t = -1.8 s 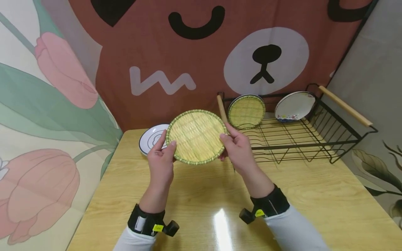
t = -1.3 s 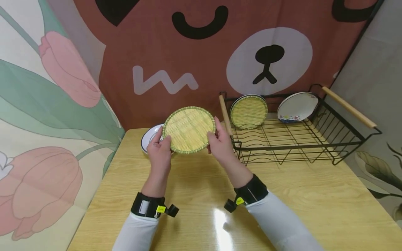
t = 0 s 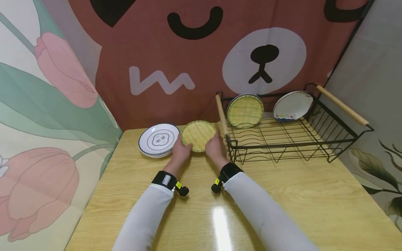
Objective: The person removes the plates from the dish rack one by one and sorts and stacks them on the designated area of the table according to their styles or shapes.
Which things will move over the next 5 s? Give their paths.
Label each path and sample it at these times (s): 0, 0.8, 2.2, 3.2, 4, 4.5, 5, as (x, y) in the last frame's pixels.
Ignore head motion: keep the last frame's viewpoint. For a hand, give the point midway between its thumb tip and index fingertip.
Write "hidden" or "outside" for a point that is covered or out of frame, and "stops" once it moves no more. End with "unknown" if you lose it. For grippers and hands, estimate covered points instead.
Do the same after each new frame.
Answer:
left hand: (186, 139) (191, 140) (189, 141) (203, 147) (205, 150) stops
right hand: (217, 135) (217, 136) (213, 138) (212, 149) (257, 85) (256, 91) (253, 97)

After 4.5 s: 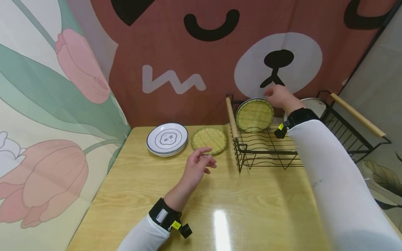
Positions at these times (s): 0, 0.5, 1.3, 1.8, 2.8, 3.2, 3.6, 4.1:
right hand: (267, 95) (264, 101) (262, 99) (262, 99) (261, 103) (259, 104) (260, 108) (265, 94)

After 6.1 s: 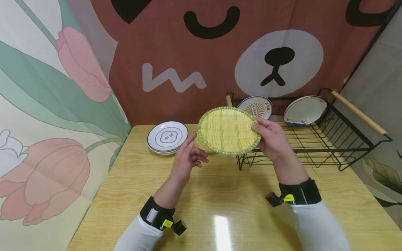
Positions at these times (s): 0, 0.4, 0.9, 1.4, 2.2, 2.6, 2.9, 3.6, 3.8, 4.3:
yellow-green woven plate: (229, 130) (219, 139) (216, 141) (213, 140) (198, 129) (199, 126) (203, 128) (207, 135) stops
left hand: (196, 138) (192, 136) (190, 137) (188, 135) (174, 128) (178, 125) (186, 126) (192, 135) stops
right hand: (252, 120) (243, 128) (240, 130) (236, 131) (221, 124) (220, 123) (222, 127) (227, 132) stops

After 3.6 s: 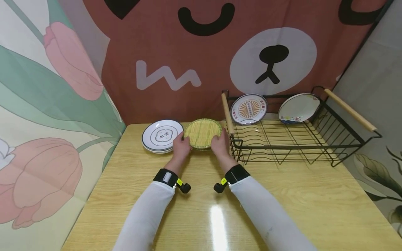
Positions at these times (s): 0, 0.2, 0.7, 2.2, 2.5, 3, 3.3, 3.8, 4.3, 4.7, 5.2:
left hand: (187, 133) (187, 133) (190, 135) (195, 139) (195, 138) (193, 138) (192, 139) (199, 139) (202, 136) (202, 139) (202, 140)
right hand: (223, 131) (223, 132) (224, 133) (222, 133) (222, 133) (220, 134) (218, 139) (209, 146) (236, 136) (258, 115) (267, 84)

